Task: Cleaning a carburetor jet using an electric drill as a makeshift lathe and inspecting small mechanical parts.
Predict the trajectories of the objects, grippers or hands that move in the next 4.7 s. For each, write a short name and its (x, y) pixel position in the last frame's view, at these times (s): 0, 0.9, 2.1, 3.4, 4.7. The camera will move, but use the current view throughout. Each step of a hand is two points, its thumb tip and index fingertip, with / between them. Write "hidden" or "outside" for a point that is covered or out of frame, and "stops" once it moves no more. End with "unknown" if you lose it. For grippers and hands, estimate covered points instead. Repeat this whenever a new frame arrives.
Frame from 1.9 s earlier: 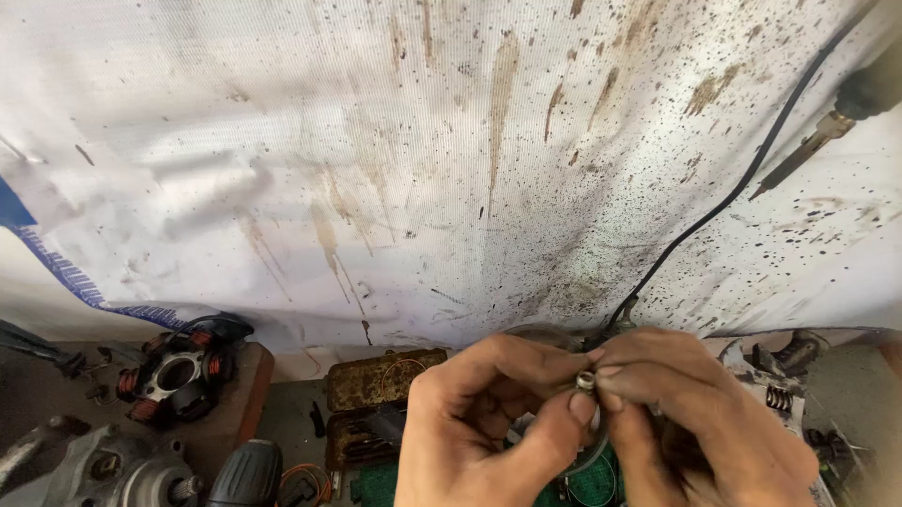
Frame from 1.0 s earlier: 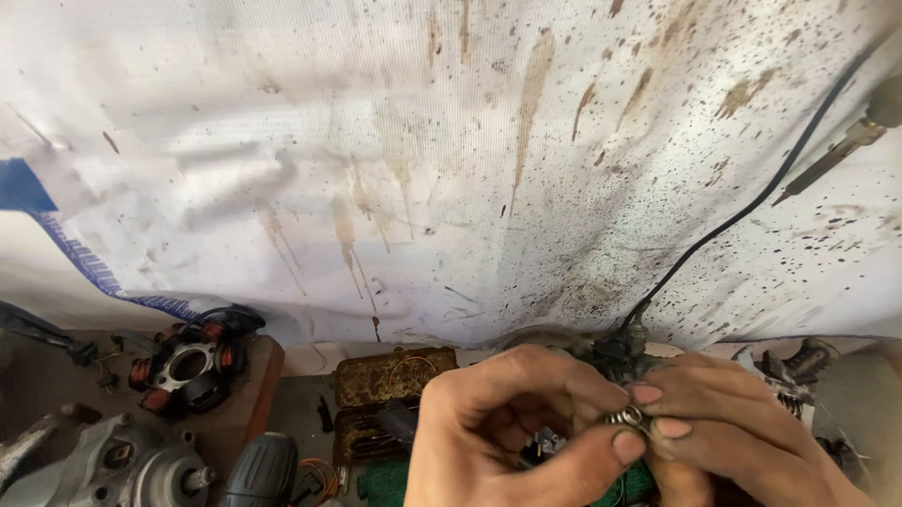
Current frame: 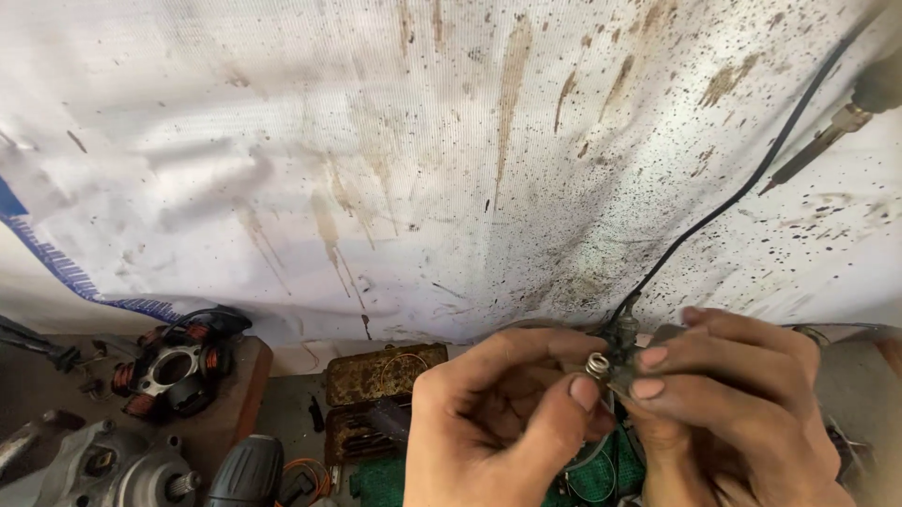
small metal coil spring: (598, 365) (599, 369) (626, 385) (598, 386) (622, 383)
small grey sandpaper strip: (624, 377) (633, 330) (614, 336) (641, 313) (689, 327)
left hand: (584, 386)/(594, 353) (583, 385)/(594, 359) (616, 398)/(621, 357) (589, 383)/(596, 366) (601, 390)/(597, 362)
right hand: (626, 372)/(653, 384) (645, 375)/(672, 382) (631, 389)/(656, 395) (664, 349)/(678, 348) (642, 372)/(676, 392)

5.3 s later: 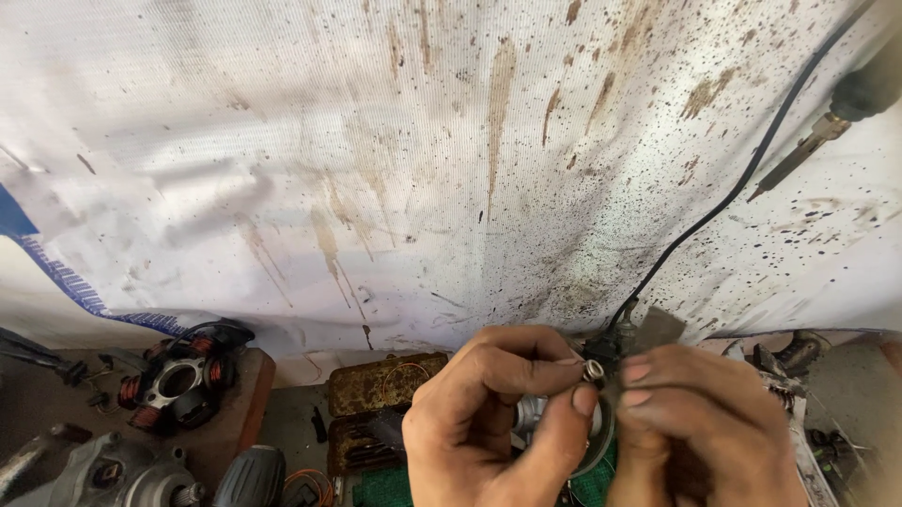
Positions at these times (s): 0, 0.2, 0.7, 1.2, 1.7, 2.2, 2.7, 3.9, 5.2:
small metal coil spring: (593, 370) (602, 377) (605, 375) (579, 338) (582, 373) (587, 418) (582, 390) outside hidden
small grey sandpaper strip: (653, 335) (656, 328) (659, 326) (604, 361) hidden hidden hidden hidden outside
left hand: (582, 391)/(564, 387) (593, 398)/(570, 394) (588, 388)/(574, 384) (572, 356)/(559, 342) (609, 461)/(581, 437) (551, 420)/(587, 401) (564, 383)/(564, 362) outside outside
right hand: (625, 383)/(651, 399) (629, 367)/(659, 373) (628, 364)/(661, 370) (603, 411)/(626, 430) (676, 362)/(694, 352) (677, 386)/(671, 378) (582, 409)/(609, 369) outside outside/(577, 498)

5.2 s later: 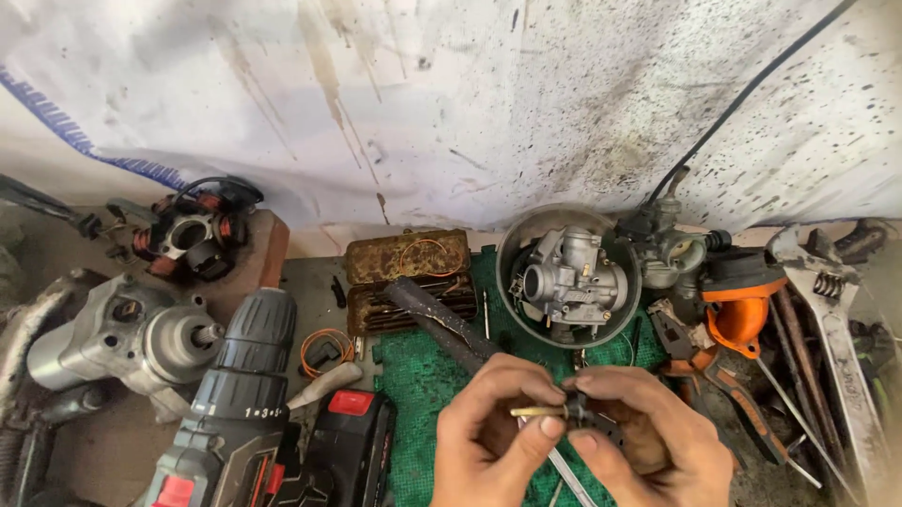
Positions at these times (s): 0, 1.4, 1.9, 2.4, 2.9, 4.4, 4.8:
brass carburetor jet needle: (543, 411) (579, 407) (587, 418) (577, 432) (593, 421) (632, 466) hidden
small black round cap: (576, 410) (618, 414) (616, 404) (590, 439) (574, 424) (578, 433) hidden
left hand: (558, 416)/(552, 396) (475, 412)/(476, 403) (462, 428)/(465, 420) (552, 435)/(557, 412) (566, 436)/(555, 413) (583, 457)/(569, 416) outside
right hand: (586, 427)/(590, 383) (623, 428)/(628, 393) (634, 422)/(617, 384) (577, 465)/(592, 419) (581, 451)/(581, 410) (653, 445)/(652, 423) outside/(574, 504)

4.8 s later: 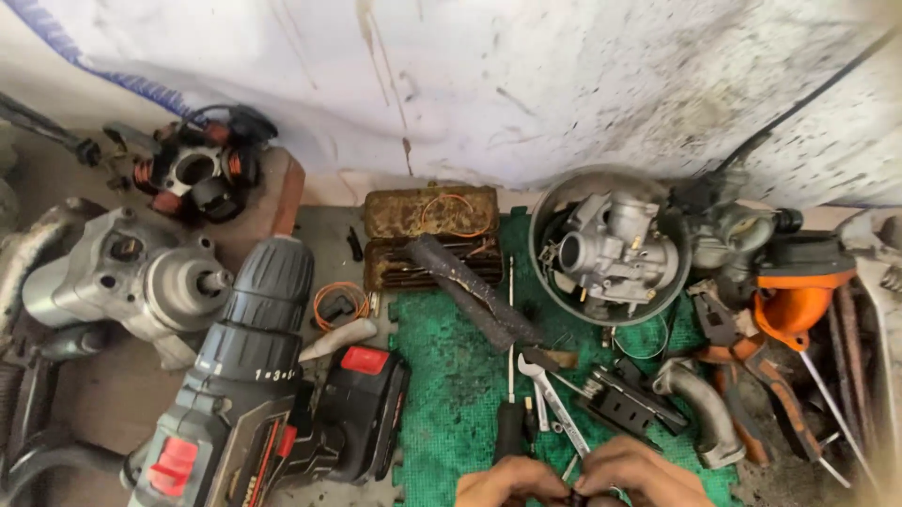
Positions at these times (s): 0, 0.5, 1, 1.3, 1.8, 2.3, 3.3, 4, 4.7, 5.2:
small grey sandpaper strip: (555, 359) (555, 359) (555, 359) (555, 359) (555, 359) (555, 359) hidden hidden (624, 254) (676, 209)
brass carburetor jet needle: hidden hidden hidden (549, 421) (515, 384) (488, 401) stops
small black round cap: hidden hidden hidden (464, 404) (477, 374) hidden hidden hidden hidden hidden
right hand: (588, 501)/(589, 484) (628, 492)/(624, 461) (614, 468)/(615, 442) (570, 428)/(557, 410) (534, 408)/(531, 376) (502, 422)/(492, 388) (622, 375)/(638, 344) (736, 363)/(765, 348) (656, 275)/(670, 257) (709, 166)/(758, 158)

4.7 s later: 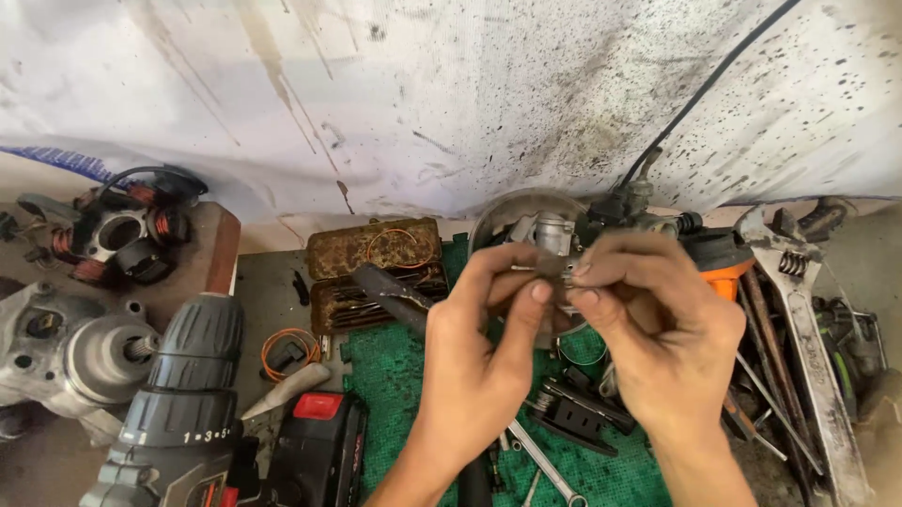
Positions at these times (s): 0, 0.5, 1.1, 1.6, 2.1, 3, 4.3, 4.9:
small grey sandpaper strip: (547, 270) (578, 228) (595, 220) (577, 192) (593, 197) (520, 200) (593, 185) (631, 162)
left hand: (540, 283)/(542, 253) (554, 208)/(555, 184) (585, 253)/(577, 232) (556, 238)/(560, 204) (565, 240)/(568, 194) (535, 242)/(534, 230) (557, 198)/(555, 180) (602, 175)/(604, 170)
right hand: (580, 286)/(591, 269) (600, 188)/(640, 177) (618, 217)/(631, 193) (597, 218)/(627, 188) (603, 224)/(620, 183) (559, 237)/(537, 219) (586, 206)/(592, 184) (633, 182)/(640, 165)

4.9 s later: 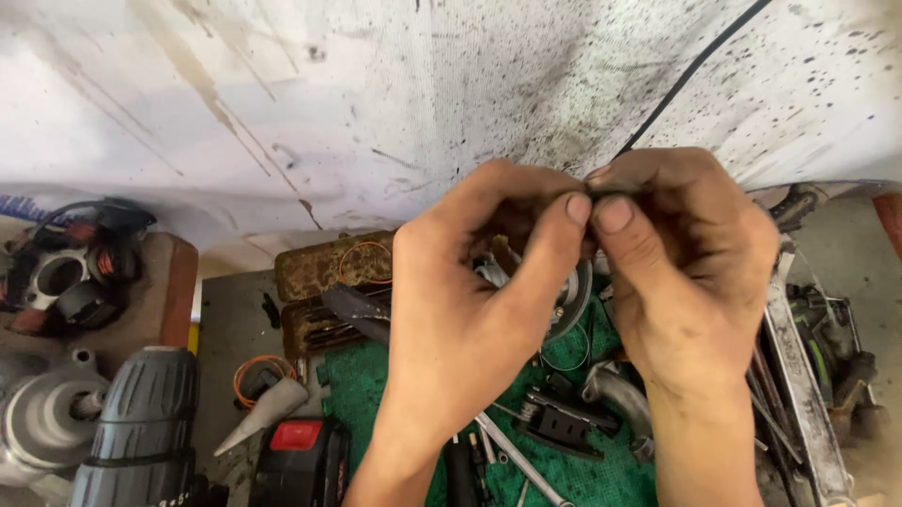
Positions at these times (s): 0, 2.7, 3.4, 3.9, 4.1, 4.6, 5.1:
small grey sandpaper strip: (603, 192) (566, 136) (548, 173) (502, 164) (459, 157) (516, 182) (511, 183)
left hand: (574, 208)/(576, 200) (534, 176)/(530, 174) (519, 181)/(515, 174) (483, 176)/(479, 169) (448, 168)/(449, 168) (485, 180)/(479, 162) (481, 181)/(480, 165)
right hand: (606, 209)/(612, 189) (597, 348)/(604, 336) (567, 198)/(586, 173) (528, 178)/(547, 148) (487, 167)/(493, 142) (545, 178)/(549, 137) (539, 196)/(556, 144)

